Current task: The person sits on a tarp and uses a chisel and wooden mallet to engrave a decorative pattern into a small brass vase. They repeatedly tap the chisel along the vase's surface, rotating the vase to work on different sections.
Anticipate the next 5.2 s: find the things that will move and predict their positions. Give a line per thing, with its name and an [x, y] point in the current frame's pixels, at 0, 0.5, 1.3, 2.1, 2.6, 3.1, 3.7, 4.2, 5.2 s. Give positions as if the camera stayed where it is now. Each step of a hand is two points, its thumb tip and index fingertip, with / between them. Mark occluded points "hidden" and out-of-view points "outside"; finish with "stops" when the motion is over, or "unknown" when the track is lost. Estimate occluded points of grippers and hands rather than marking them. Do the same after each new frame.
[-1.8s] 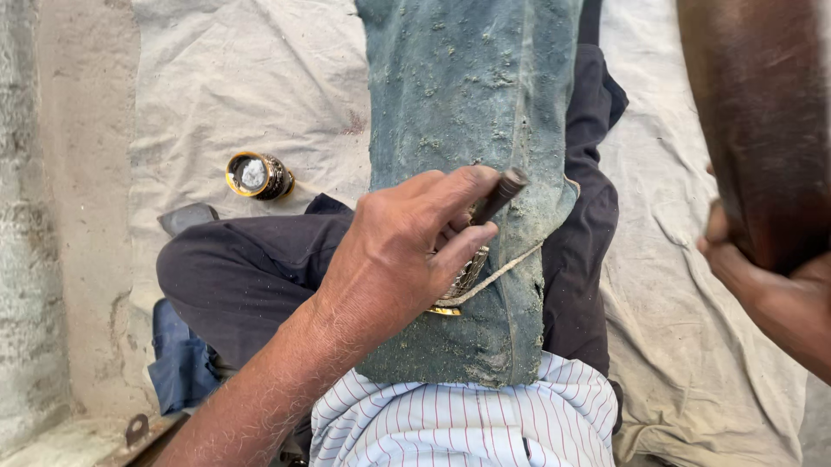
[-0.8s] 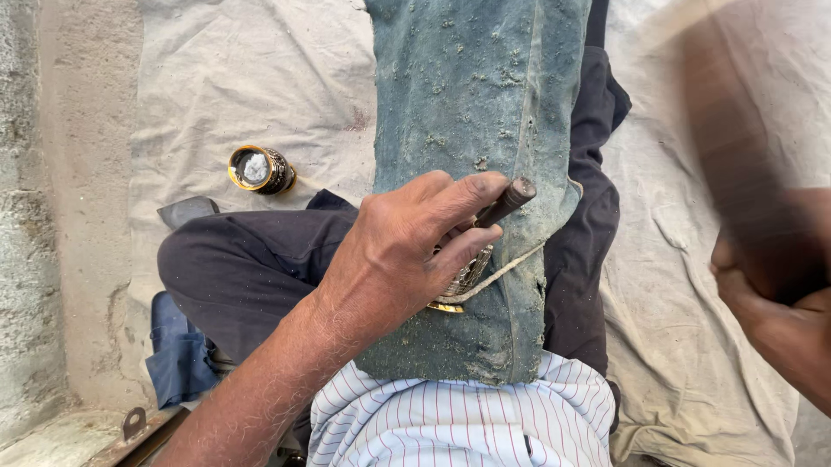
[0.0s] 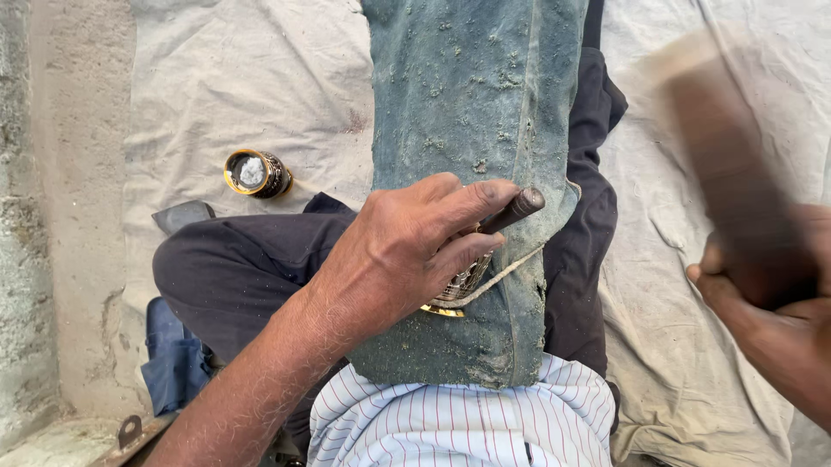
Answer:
dark metal chisel: [508, 215] [506, 200] [522, 207] [521, 205] [522, 207] [518, 204] [511, 199] [511, 203] [520, 218]
flat wooden mallet: [734, 182] [719, 183] [729, 205] [801, 165] [712, 220] [806, 155] outside [792, 173] [823, 184]
left hand: [494, 248]/[515, 187] [498, 241]/[509, 191] [512, 240]/[532, 175] [515, 241]/[542, 170] [508, 245]/[537, 180] [510, 242]/[538, 170] [502, 241]/[529, 171] [509, 243]/[521, 171] [515, 251]/[529, 199]
right hand: [729, 266]/[718, 254] [689, 282]/[708, 258] [734, 277]/[737, 226] [738, 275]/[757, 233] [743, 274]/[757, 234] [739, 273]/[757, 244] [767, 262]/[791, 266] [717, 233]/[762, 179] [724, 300]/[747, 319]

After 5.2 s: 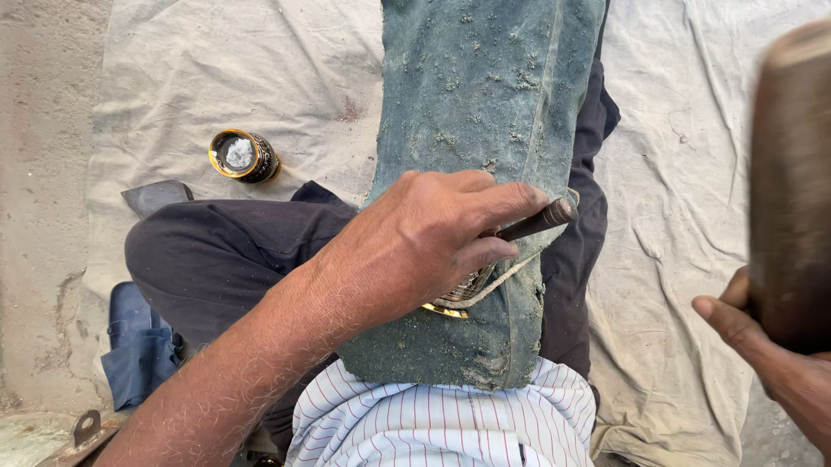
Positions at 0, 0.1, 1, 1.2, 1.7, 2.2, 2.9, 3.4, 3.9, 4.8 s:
dark metal chisel: [528, 226] [528, 226] [396, 205] [399, 204] [493, 232] [503, 239] [517, 249] [518, 244] [525, 240] [533, 282]
flat wooden mallet: [795, 208] [796, 293] [560, 326] [561, 307] [569, 327] [755, 346] [704, 270] [665, 282] [673, 274] [691, 261]
left hand: [521, 258]/[539, 207] [517, 256]/[535, 204] [412, 237]/[404, 191] [408, 238]/[406, 191] [497, 263]/[498, 211] [506, 270]/[510, 226] [502, 273]/[522, 226] [501, 271]/[528, 215] [506, 267]/[532, 215] [492, 270]/[540, 252]
right hand: [697, 310]/[716, 330] [713, 305]/[731, 327] [568, 349]/[588, 311] [550, 339]/[556, 316] [551, 349]/[582, 302] [647, 340]/[668, 316] [667, 325]/[688, 302] [683, 328]/[701, 282] [679, 328]/[707, 277] [643, 337]/[695, 262]

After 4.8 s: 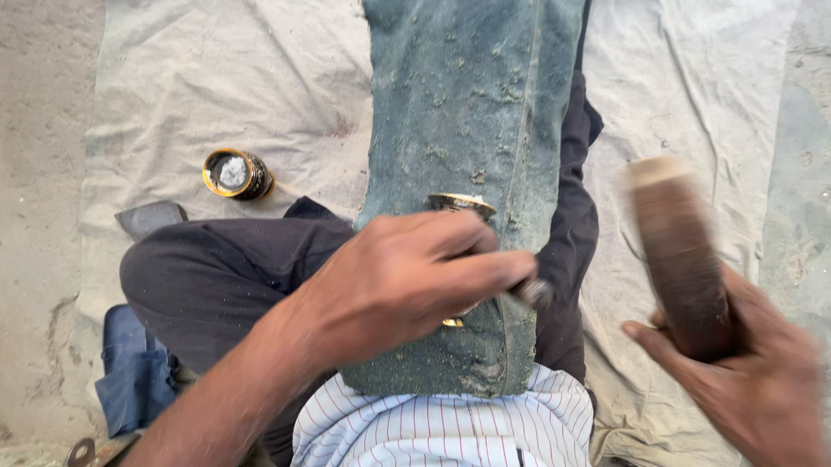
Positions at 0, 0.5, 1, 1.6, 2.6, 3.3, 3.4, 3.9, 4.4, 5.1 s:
dark metal chisel: [526, 288] [406, 190] [424, 180] [430, 187] [266, 248] [439, 199] [437, 207] [437, 226] [413, 208] [439, 224]
flat wooden mallet: [679, 262] [546, 336] [546, 336] [546, 336] hidden [573, 319] [637, 290] [589, 254] [567, 241] [605, 245]
engraved black and brass vase: [460, 253] [460, 253] [460, 253] [439, 257] [446, 254] [459, 265] stops
left hand: [486, 278]/[531, 258] [430, 206]/[428, 181] [438, 201]/[441, 189] [434, 202]/[435, 186] [243, 268]/[261, 240] [446, 237]/[446, 190] [439, 244]/[438, 196] [438, 261]/[436, 214] [430, 248]/[426, 205] [438, 257]/[440, 217]
right hand: [638, 338]/[683, 263] [561, 412]/[565, 387] [520, 364]/[527, 321] [471, 305]/[476, 243] [479, 301]/[487, 247] [569, 350]/[590, 286] [613, 349]/[642, 272] [525, 349]/[536, 292] [508, 323]/[525, 272] [549, 339]/[556, 287]

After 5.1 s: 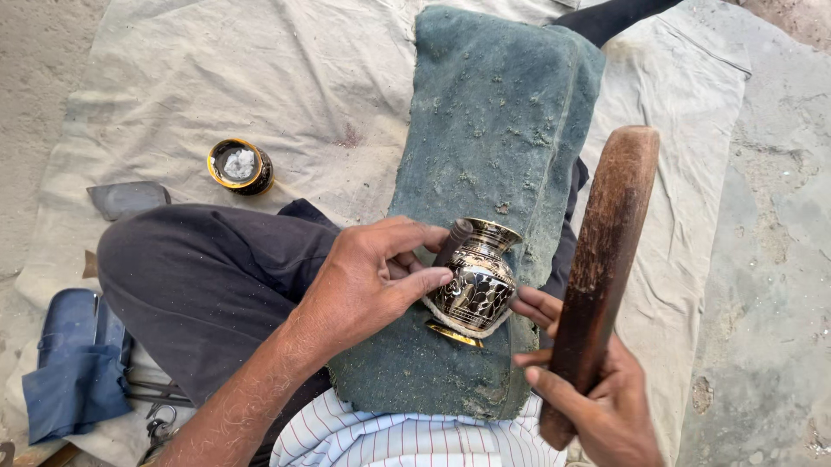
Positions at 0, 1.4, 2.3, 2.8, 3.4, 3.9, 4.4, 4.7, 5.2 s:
dark metal chisel: [451, 246] [524, 259] [530, 256] [532, 258] [542, 257] [548, 259] [495, 228] [495, 228] [503, 233]
flat wooden mallet: [600, 285] [599, 271] [603, 274] [715, 290] [644, 278] [746, 289] [694, 344] [770, 215] [631, 206]
engraved black and brass vase: [474, 285] [487, 302] stops
left hand: [447, 279]/[451, 240] [503, 290]/[526, 240] [512, 289]/[536, 234] [514, 288]/[541, 235] [524, 289]/[565, 232] [529, 290]/[569, 237] [498, 266]/[496, 204] [503, 263]/[496, 202] [507, 265]/[505, 205]
right hand: [538, 369]/[547, 320] [633, 322]/[619, 284] [629, 324]/[630, 293] [649, 308]/[675, 277] [658, 340]/[668, 305] [664, 357]/[692, 316] [561, 356]/[587, 325] [665, 292]/[696, 246] [708, 231]/[697, 183]

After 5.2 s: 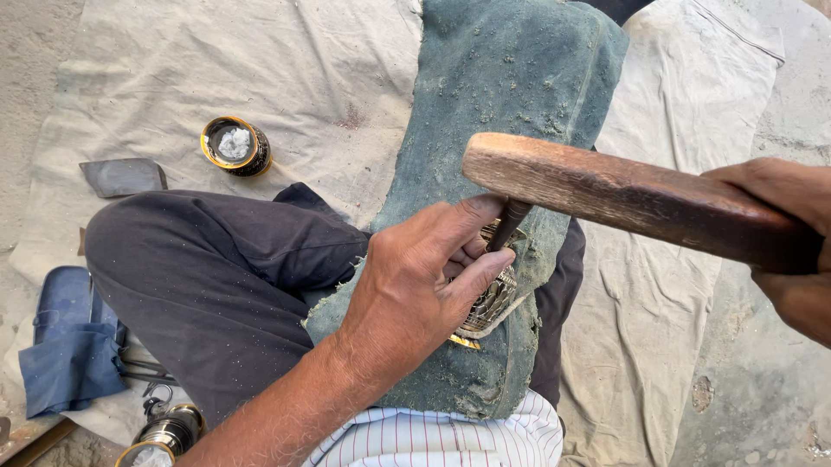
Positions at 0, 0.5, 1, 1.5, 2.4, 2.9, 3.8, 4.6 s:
dark metal chisel: [505, 227] [509, 226] [504, 225] [507, 227] [507, 231] [509, 234] [514, 241] [514, 241]
flat wooden mallet: [643, 201] [644, 196] [682, 177] [674, 166] [775, 144] [735, 140] [566, 184] [787, 225]
left hand: [508, 261]/[508, 197] [509, 263]/[506, 201] [509, 265]/[508, 198] [510, 268]/[512, 200] [503, 270]/[508, 205] [503, 274]/[514, 209] [506, 282]/[524, 224] [512, 282]/[531, 223]
right hand: [724, 230]/[716, 179] [721, 227]/[705, 183] [738, 219]/[725, 195] [743, 233]/[737, 208] [731, 260]/[724, 205] [679, 249]/[671, 207] [652, 246]/[645, 198] [738, 330]/[755, 294]

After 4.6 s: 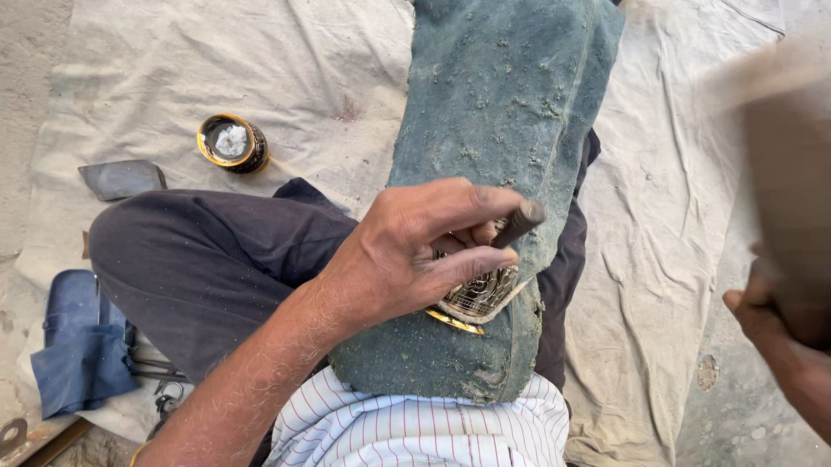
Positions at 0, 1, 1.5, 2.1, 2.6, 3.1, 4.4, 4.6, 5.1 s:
dark metal chisel: [514, 227] [523, 229] [524, 227] [447, 226] [480, 240] [500, 248] [506, 251] [507, 254] [518, 258]
flat wooden mallet: [789, 201] [724, 199] [718, 205] [655, 271] [763, 256] [645, 220] [753, 162] [714, 188] [652, 256]
left hand: [514, 268]/[531, 209] [511, 267]/[534, 202] [510, 265]/[535, 204] [459, 261]/[460, 202] [497, 270]/[488, 227] [502, 272]/[503, 221] [506, 274]/[511, 228] [506, 279]/[517, 228] [507, 285]/[524, 232]
right hand: [742, 309]/[758, 271] [735, 318]/[740, 291] [741, 291]/[749, 283] [626, 291]/[641, 248] [659, 340]/[694, 292] [705, 301]/[713, 243] [700, 291]/[701, 273] [707, 294]/[718, 251] [703, 304]/[715, 267]

